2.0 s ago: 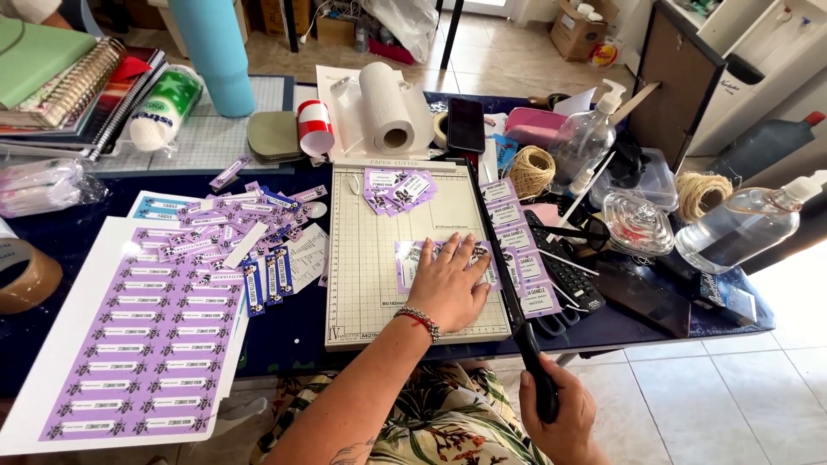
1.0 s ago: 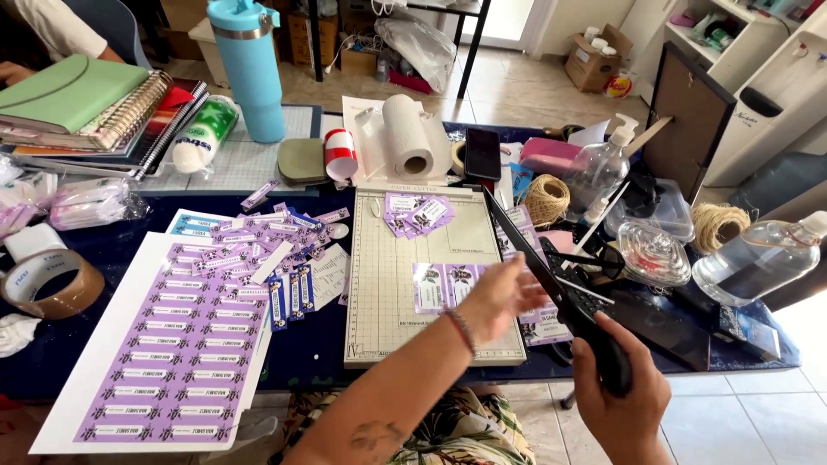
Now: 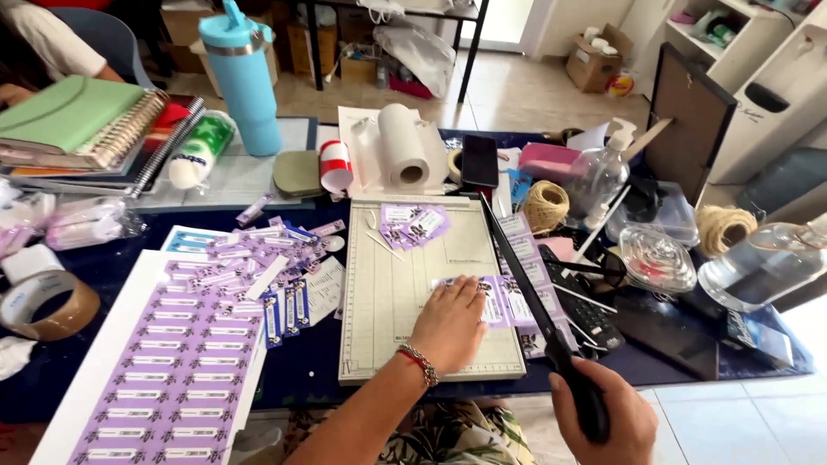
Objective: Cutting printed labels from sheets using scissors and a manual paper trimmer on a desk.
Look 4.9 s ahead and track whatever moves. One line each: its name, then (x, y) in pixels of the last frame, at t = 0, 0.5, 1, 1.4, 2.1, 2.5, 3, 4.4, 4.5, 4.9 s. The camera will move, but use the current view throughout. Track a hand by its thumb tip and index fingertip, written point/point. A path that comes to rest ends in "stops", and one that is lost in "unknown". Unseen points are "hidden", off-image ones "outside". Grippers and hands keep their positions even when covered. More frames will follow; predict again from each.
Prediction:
black paper trimmer blade arm: (550, 333) (539, 348) stops
right hand: (555, 378)/(581, 363) (543, 396)/(561, 379) (541, 400)/(560, 385) (541, 404)/(562, 389) (540, 405)/(563, 391) (541, 406)/(563, 392) (539, 411)/(560, 395) (548, 399)/(565, 385) stops

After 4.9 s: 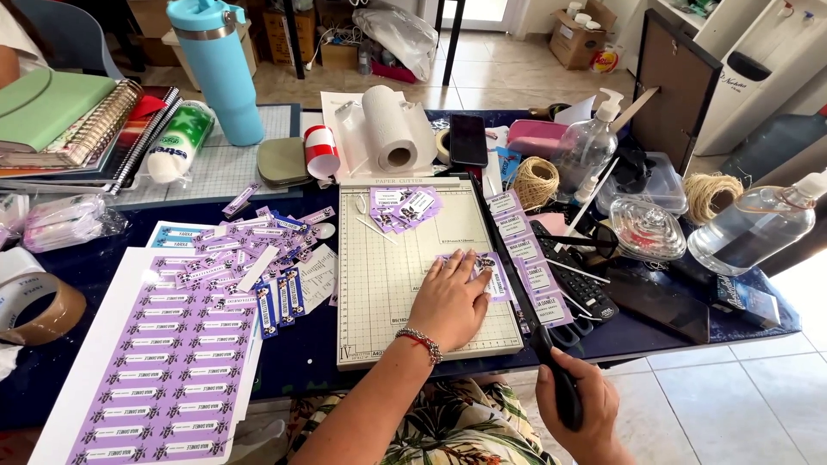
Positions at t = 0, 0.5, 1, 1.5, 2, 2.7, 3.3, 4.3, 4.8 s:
black paper trimmer blade arm: (535, 327) (534, 328) (533, 329) (538, 319) (539, 306) (557, 287) (538, 308) (530, 323) (527, 323)
short purple label strip: (473, 276) (473, 276) (473, 277) (474, 276) (483, 276) (484, 275) (496, 271) stops
left hand: (488, 294)/(492, 272) (489, 294)/(491, 271) (489, 295)/(491, 272) (491, 291)/(486, 265) (483, 280)/(473, 248) (416, 249)/(428, 211) (493, 290)/(487, 272) (491, 287)/(488, 255) (491, 288)/(489, 256)
right hand: (543, 372)/(559, 357) (542, 372)/(560, 358) (540, 377)/(558, 361) (548, 365)/(562, 349) (553, 352)/(567, 335) (569, 315)/(581, 299) (552, 350)/(566, 336) (538, 367)/(553, 353) (538, 370)/(555, 354)

